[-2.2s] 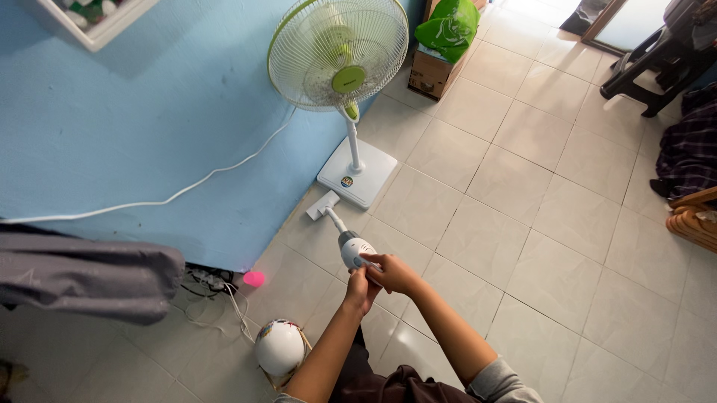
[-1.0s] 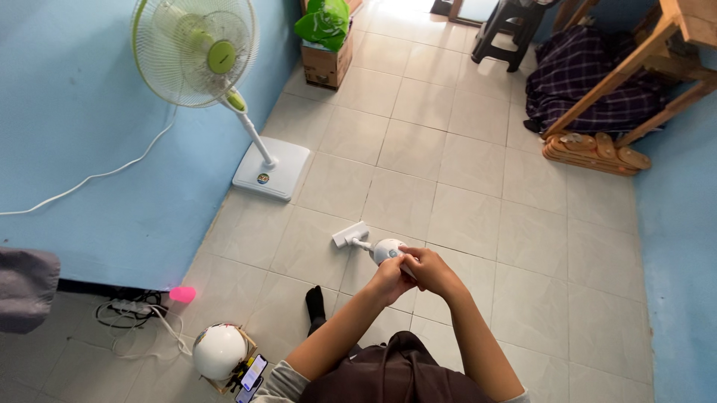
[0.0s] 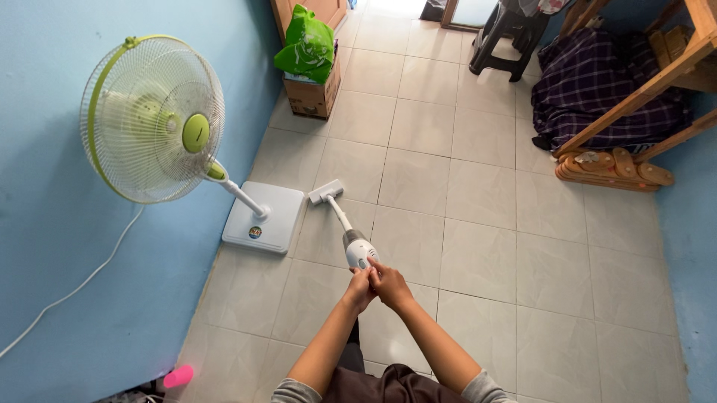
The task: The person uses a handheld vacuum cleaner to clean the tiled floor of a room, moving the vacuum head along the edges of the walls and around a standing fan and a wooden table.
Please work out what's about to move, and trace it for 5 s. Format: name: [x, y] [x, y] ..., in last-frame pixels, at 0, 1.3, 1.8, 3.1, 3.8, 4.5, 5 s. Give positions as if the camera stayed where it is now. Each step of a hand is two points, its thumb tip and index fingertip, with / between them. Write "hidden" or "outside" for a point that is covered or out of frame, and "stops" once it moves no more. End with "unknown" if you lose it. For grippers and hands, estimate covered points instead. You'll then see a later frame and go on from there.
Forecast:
white handheld stick vacuum cleaner: [355, 243] outside [500, 315] [562, 327] [618, 392] [631, 279] [656, 297]
left hand: [368, 267]/[367, 264] outside [505, 345]/[485, 322] [566, 358]/[563, 347] outside [634, 311]/[606, 290] [659, 334]/[629, 313]
right hand: [373, 270]/[367, 259] outside [516, 354]/[511, 337] [583, 360]/[574, 347] outside [648, 319]/[642, 303] [684, 342]/[672, 325]

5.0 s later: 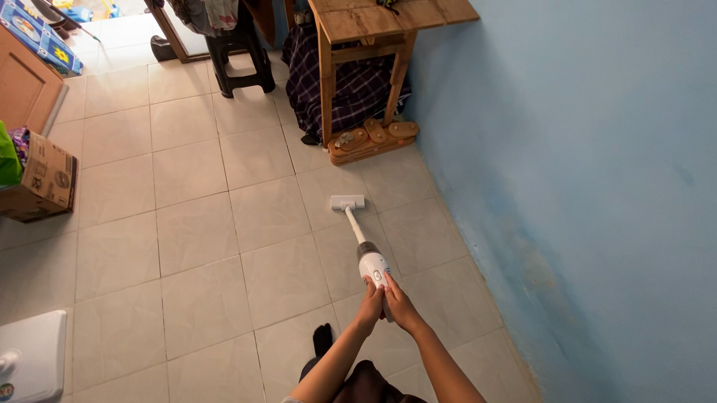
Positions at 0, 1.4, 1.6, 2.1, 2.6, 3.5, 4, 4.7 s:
white handheld stick vacuum cleaner: [369, 254] [466, 265] [458, 222] [449, 182] [481, 223] [590, 321] [552, 245] [489, 184]
left hand: [380, 285]/[366, 275] [468, 275]/[471, 275] [459, 239]/[466, 241] [450, 207]/[459, 209] [481, 247]/[491, 249] [593, 331]/[580, 322] [570, 264]/[552, 257] [510, 205]/[492, 197]
right hand: [388, 287]/[385, 272] [489, 288]/[481, 279] [479, 243]/[471, 237] [468, 203]/[460, 200] [508, 252]/[498, 247] [637, 360]/[633, 336] [586, 284]/[582, 259] [517, 201]/[506, 206]

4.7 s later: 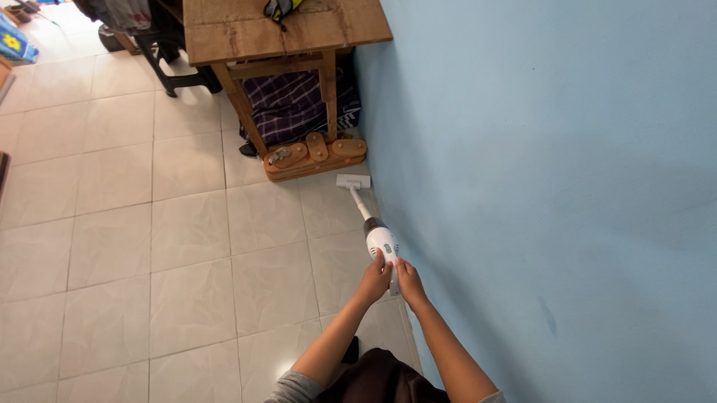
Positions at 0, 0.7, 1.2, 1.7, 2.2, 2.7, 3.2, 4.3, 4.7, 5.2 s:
white handheld stick vacuum cleaner: [375, 232] [403, 378] outside [393, 301] [379, 220] [387, 262] [408, 393] [328, 264] [320, 238] [339, 312]
left hand: [389, 262]/[378, 247] [427, 389]/[431, 370] outside [423, 328]/[426, 304] [405, 251]/[407, 227] [423, 295]/[421, 280] outside/[453, 393] [359, 292]/[357, 275] [346, 268]/[345, 252] [372, 340]/[369, 321]
right hand: [398, 258]/[393, 259] outside outside [427, 356]/[427, 339] [408, 269]/[406, 256] [426, 320]/[421, 304] outside [353, 322]/[348, 309] [338, 295]/[334, 282] [366, 379]/[361, 364]

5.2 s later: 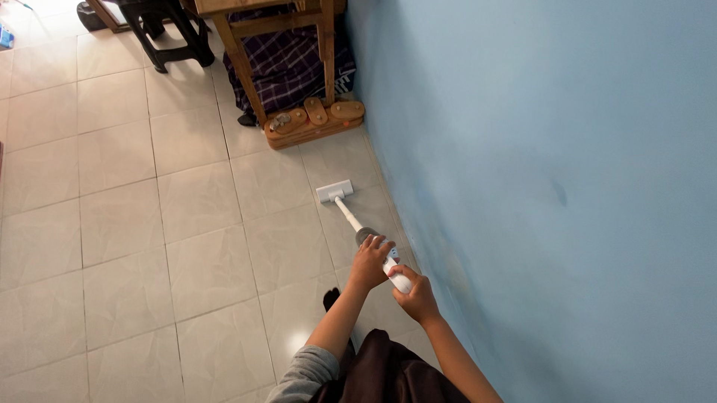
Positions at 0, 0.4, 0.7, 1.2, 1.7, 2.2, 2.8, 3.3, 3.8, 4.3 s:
white handheld stick vacuum cleaner: [365, 236] [395, 309] [404, 326] [368, 244] [339, 186] [355, 219] [395, 346] [401, 348] [374, 234] [368, 209]
left hand: [397, 260]/[393, 245] [430, 330]/[428, 306] [437, 346]/[438, 322] [398, 275]/[396, 254] [362, 217]/[360, 203] [379, 248]/[376, 232] [426, 380]/[430, 352] [432, 381]/[435, 361] [393, 269]/[394, 254] [381, 246]/[382, 228]
right hand: [397, 289]/[391, 276] [438, 365]/[430, 347] [449, 380]/[441, 362] [396, 298]/[393, 284] [353, 238]/[351, 226] [371, 273]/[369, 260] outside outside [385, 294]/[383, 282] [370, 268]/[370, 258]

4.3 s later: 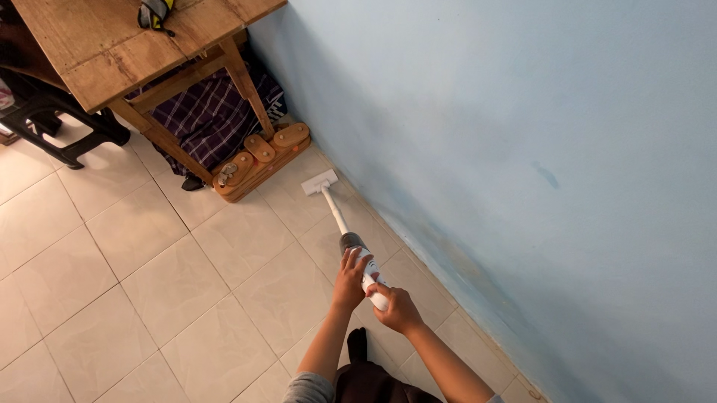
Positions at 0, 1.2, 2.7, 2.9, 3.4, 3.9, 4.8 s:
white handheld stick vacuum cleaner: [351, 243] outside [393, 362] outside outside outside [238, 310]
left hand: [376, 274]/[371, 256] outside [432, 375]/[423, 346] outside/[449, 389] outside outside/[402, 389] [286, 310]/[268, 291]
right hand: [375, 305]/[371, 295] outside outside outside outside outside [295, 339]/[281, 333]

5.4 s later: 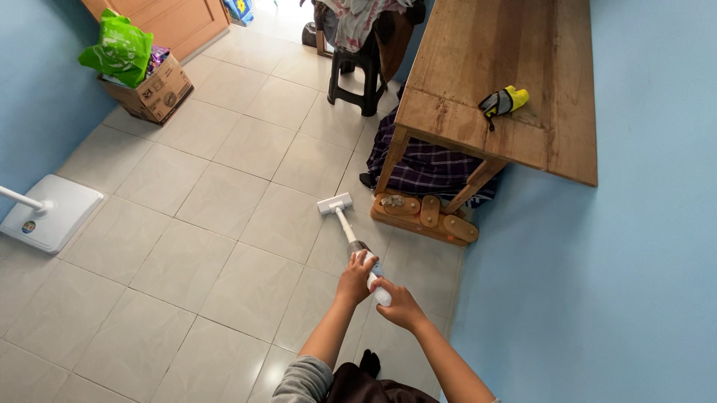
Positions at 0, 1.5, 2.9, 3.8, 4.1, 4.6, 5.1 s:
white handheld stick vacuum cleaner: [358, 250] [274, 321] [195, 172] [160, 94] [154, 78] [132, 43] [112, 33]
left hand: [378, 279]/[376, 258] [306, 343]/[305, 316] [229, 200]/[224, 177] [193, 121]/[188, 102] [187, 107]/[181, 87] [163, 68]/[166, 54] [140, 62]/[148, 48]
right hand: [380, 306]/[375, 292] [302, 378]/[293, 362] [214, 201]/[203, 191] [182, 112]/[171, 103] [177, 97]/[167, 88] [143, 49]/[137, 42] [112, 40]/[111, 34]

